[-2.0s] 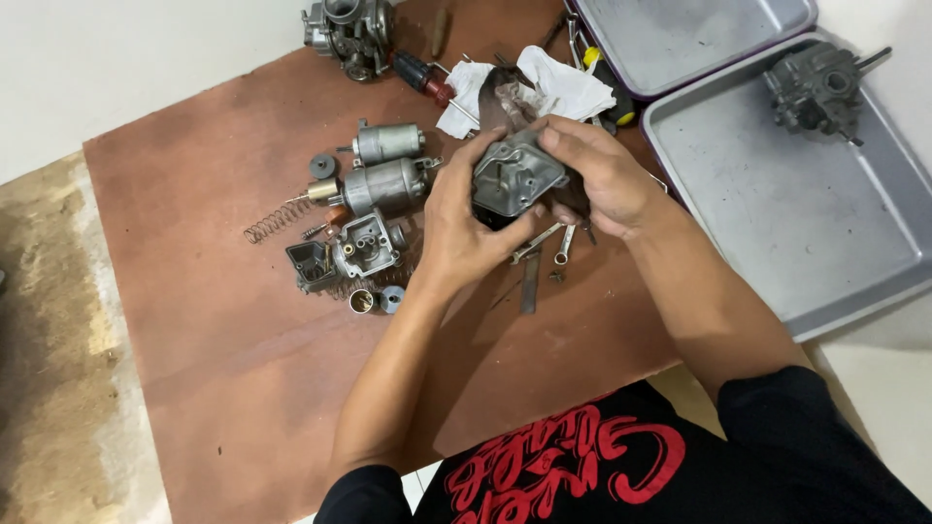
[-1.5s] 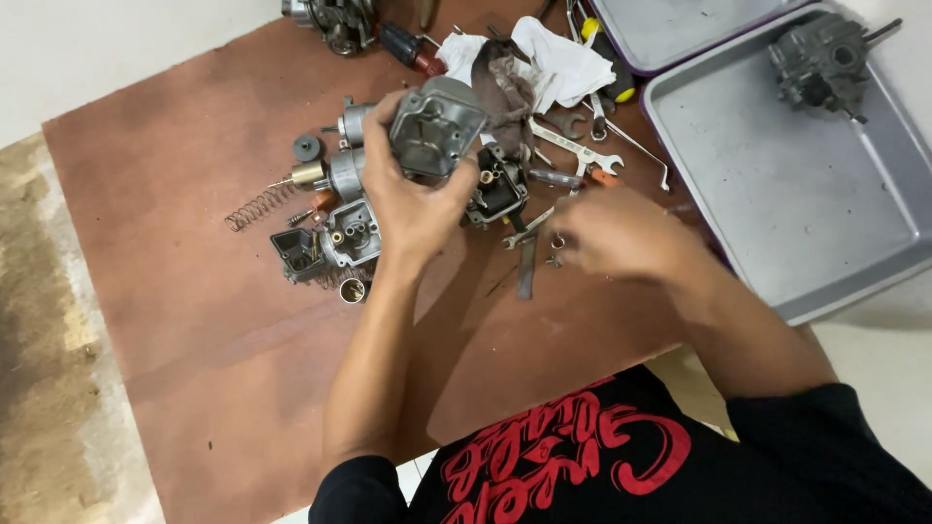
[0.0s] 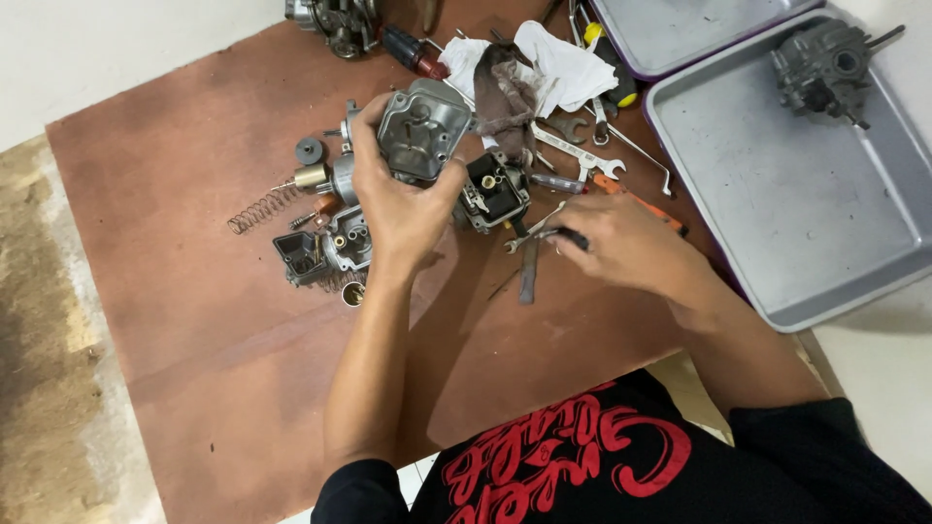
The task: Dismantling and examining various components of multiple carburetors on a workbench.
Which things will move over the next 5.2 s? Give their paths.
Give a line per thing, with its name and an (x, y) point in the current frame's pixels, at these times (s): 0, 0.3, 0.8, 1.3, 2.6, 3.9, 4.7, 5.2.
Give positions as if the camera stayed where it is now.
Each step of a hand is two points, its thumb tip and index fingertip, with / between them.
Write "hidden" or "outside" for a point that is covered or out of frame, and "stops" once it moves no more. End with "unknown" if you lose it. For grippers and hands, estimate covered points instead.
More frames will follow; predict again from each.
large gray metal float bowl: (422, 132) (426, 131) (429, 131) (429, 135) (228, 148) (245, 171) stops
short dark-handled screwdriver: (571, 237) (598, 216) (601, 203) (600, 193) (462, 172) (344, 110) (352, 107) (332, 113)
left hand: (449, 167)/(397, 93) (459, 162)/(401, 95) (460, 163)/(404, 96) (460, 163)/(405, 99) (244, 186)/(217, 131) (262, 205)/(238, 149) stops
right hand: (559, 237)/(554, 230) (578, 208)/(582, 197) (597, 171)/(593, 172) (602, 167)/(601, 173) (458, 170)/(455, 159) (303, 173)/(304, 167) (307, 168)/(307, 167) (311, 172)/(309, 180)

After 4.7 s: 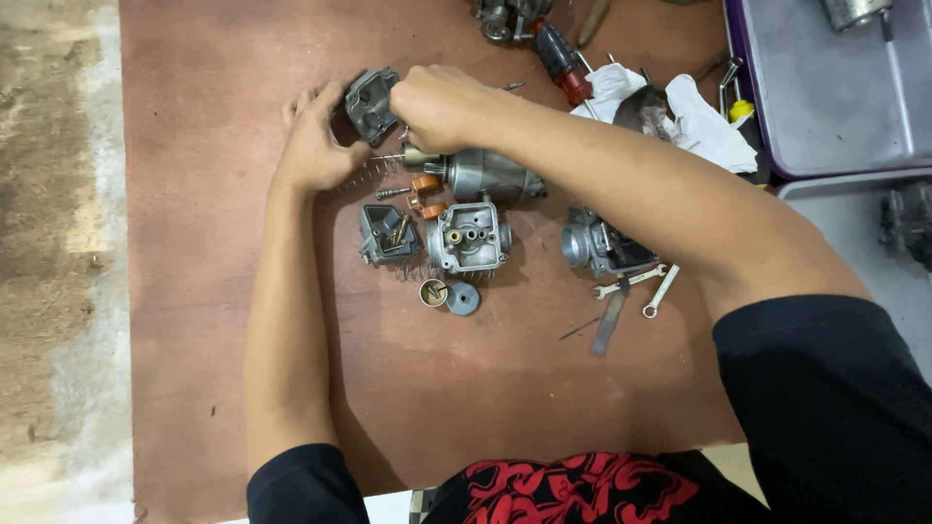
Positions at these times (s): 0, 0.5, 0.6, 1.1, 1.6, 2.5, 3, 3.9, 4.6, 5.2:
large gray metal float bowl: (373, 105) (373, 105) (373, 105) (381, 101) (460, 88) stops
short dark-handled screwdriver: (511, 87) (510, 89) (510, 89) (508, 92) (734, 174) (774, 185) (717, 221) (623, 278) stops
thin metal needle pick: (578, 329) (578, 329) (578, 329) (578, 329) (578, 329) (578, 329) (578, 329) (578, 329) (578, 329) (562, 300)
left hand: (353, 147)/(361, 75) (351, 145)/(361, 71) (347, 146)/(362, 71) (344, 143)/(355, 61) (350, 129)/(345, 35) (344, 75)/(351, 41) (327, 52)/(333, 19) (316, 46)/(329, 14) (298, 43)/(317, 12) (286, 37)/(308, 8)
right hand: (429, 127)/(429, 127) (433, 133)/(428, 140) (435, 132)/(427, 138) (506, 103)/(482, 86) (706, 184)/(699, 155) (759, 199)/(742, 159) (586, 335)/(566, 299) (694, 235)/(690, 219) (689, 238)/(672, 227) (592, 297)/(587, 289)

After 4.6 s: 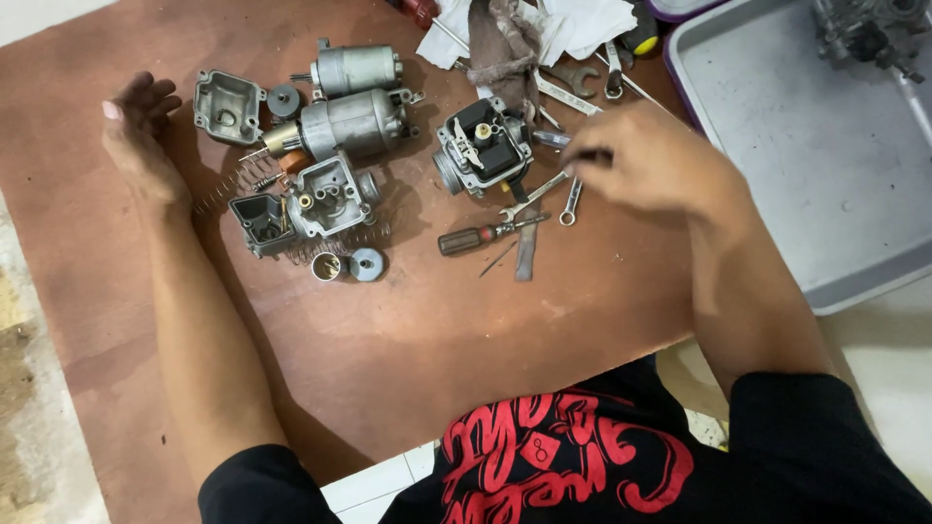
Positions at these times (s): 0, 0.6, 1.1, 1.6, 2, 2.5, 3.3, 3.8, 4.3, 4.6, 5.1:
thin metal needle pick: (498, 259) (488, 270) hidden hidden hidden (496, 62) (493, 74) (486, 70) (481, 90) (486, 96) (484, 106)
gray carburetor body with hose stub: (482, 150) (482, 150) (482, 150) (482, 150) (482, 150) (482, 150) (515, 146) (508, 143) (516, 146) stops
black carburetor float: (486, 144) (486, 144) (486, 144) (486, 144) (486, 144) (486, 144) (486, 144) (510, 140) (525, 140) stops
left hand: (110, 116)/(151, 71) (99, 115)/(141, 71) (21, 85)/(48, 16) (282, 18)/outside (471, 80)/outside (506, 99)/(499, 35) (515, 195)/(470, 25) (529, 187)/(427, 60) (548, 189)/(446, 82) (549, 190)/(452, 83) (550, 190)/(457, 86)
right hand: (585, 166)/(567, 159) (510, 259)/(504, 252) (538, 174)/(518, 147) (548, 123)/(530, 86) (532, 75)/(516, 48) (535, 33)/(517, 4) (505, 56)/(497, 41) (488, 80)/(473, 33) (482, 89)/(466, 50) (484, 92)/(466, 54) (480, 96)/(465, 63)

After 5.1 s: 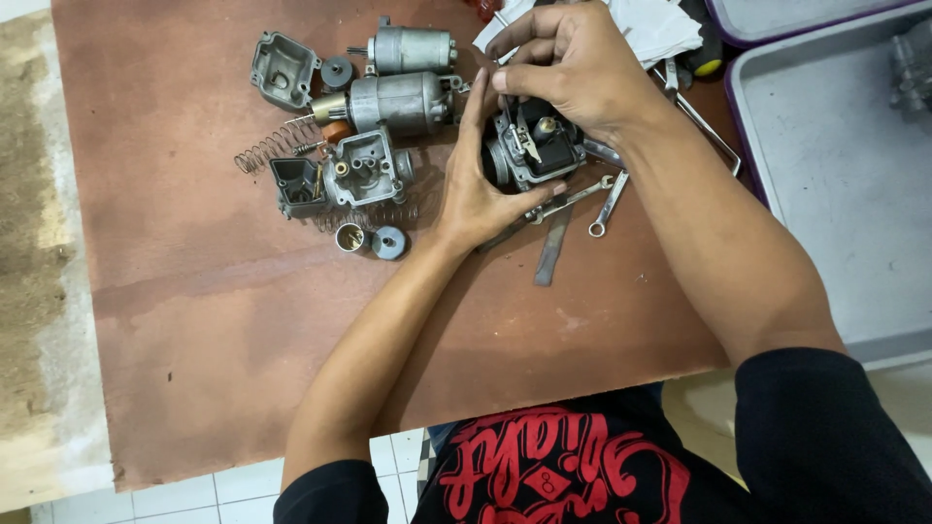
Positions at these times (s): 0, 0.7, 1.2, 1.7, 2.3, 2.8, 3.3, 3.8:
thin metal needle pick: (504, 96) (498, 104) (490, 63) hidden hidden hidden hidden hidden
gray carburetor body with hose stub: (533, 146) (530, 144) (530, 144) (525, 149) (513, 145) (521, 141) (537, 142) (538, 138)
black carburetor float: (542, 140) (538, 139) (538, 135) (535, 148) (525, 119) (534, 119) (545, 131) (543, 129)
right hand: (502, 86)/(491, 52) (495, 95)/(486, 67) (494, 71)/(483, 31) (535, 98)/(511, 97) (535, 146)/(528, 151) (539, 147)/(558, 171) (539, 177)/(558, 202) (554, 105)/(565, 100)

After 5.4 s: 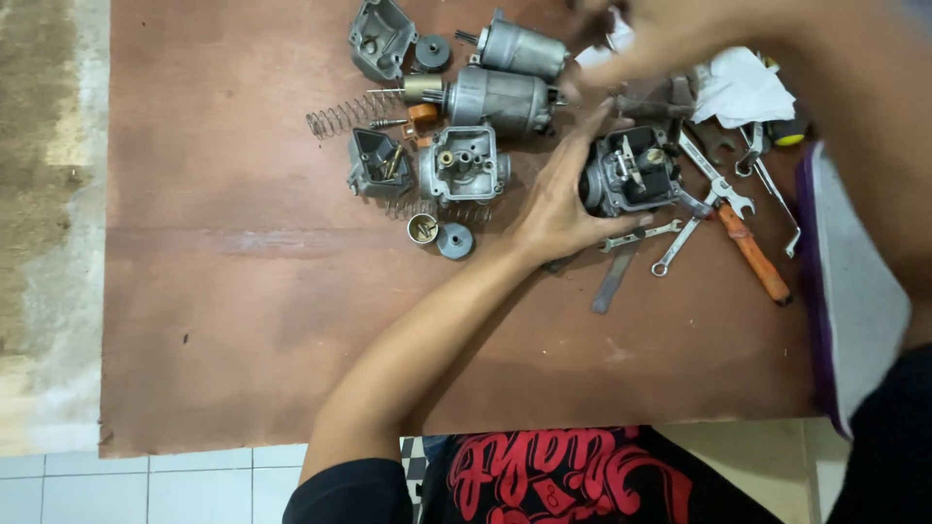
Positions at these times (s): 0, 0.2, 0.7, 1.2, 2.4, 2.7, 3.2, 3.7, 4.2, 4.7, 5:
gray carburetor body with hose stub: (631, 170) (631, 173) (633, 177) (642, 172) (656, 175) (655, 172) (654, 171) (663, 181) (666, 188) (671, 180) (671, 176)
black carburetor float: (642, 164) (648, 165) (668, 146) (451, 22) (398, 45) stops
orange carburetor float: (422, 121) (422, 121) (422, 121) (422, 121) (422, 121) (422, 121) (422, 121) (435, 146) (451, 151) (427, 148) (415, 150)
left hand: (647, 223)/(605, 109) (647, 223)/(609, 106) (650, 223)/(605, 105) (654, 224)/(610, 111) (668, 225)/(631, 117) (666, 225)/(631, 106) (664, 220)/(632, 117) (678, 228)/(650, 120) (686, 233)/(658, 118) (686, 233)/(654, 112) (686, 233)/(652, 110)
right hand: (594, 126)/(598, 51) (679, 197)/(649, 108) (695, 183)/(680, 90) (460, 68)/(459, 20) (456, 28)/(457, 32) (541, 49)/(525, 42) (552, 91)/(537, 76) (447, 127)/(442, 108) (447, 141)/(450, 120) (430, 128)/(415, 113) (428, 133)/(407, 120)

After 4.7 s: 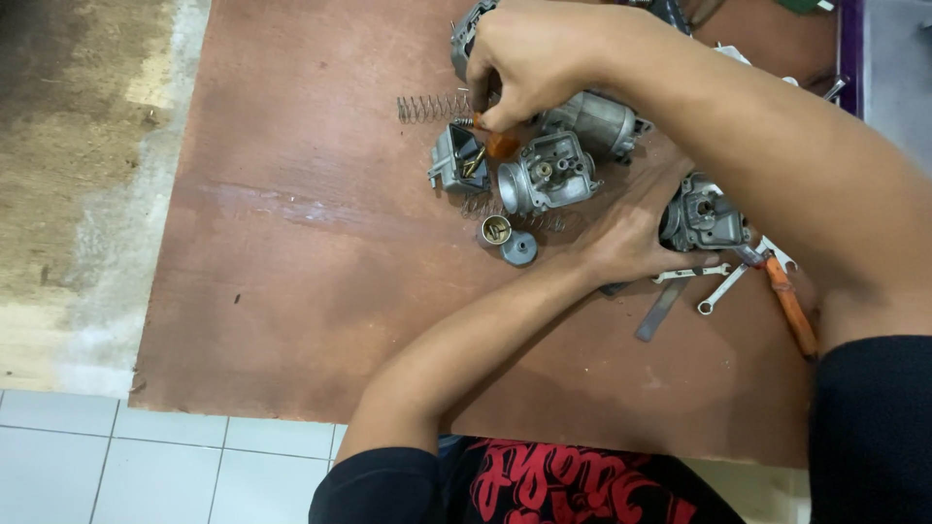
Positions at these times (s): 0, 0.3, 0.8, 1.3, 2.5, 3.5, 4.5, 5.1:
gray carburetor body with hose stub: (703, 215) (702, 212) (705, 213) (698, 223) (712, 217) (696, 221) (684, 204) (684, 209)
orange carburetor float: (497, 138) (486, 138) (489, 139) (476, 164) (465, 148) stops
light silver carburetor body: (549, 175) (549, 175) (549, 175) (549, 175) (573, 170) (558, 162) stops
left hand: (707, 267)/(700, 151) (706, 267)/(697, 149) (707, 264)/(698, 152) (710, 265)/(703, 157) (716, 261)/(706, 162) (701, 257)/(688, 162) (683, 256)/(679, 139) (683, 256)/(681, 140)
right hand: (500, 120)/(486, 104) (499, 125)/(478, 109) (494, 121)/(480, 102) (485, 142)/(476, 127) (611, 203)/(580, 118) (634, 128)/(617, 83) (773, 285)/(772, 235) (658, 315)/(659, 298)

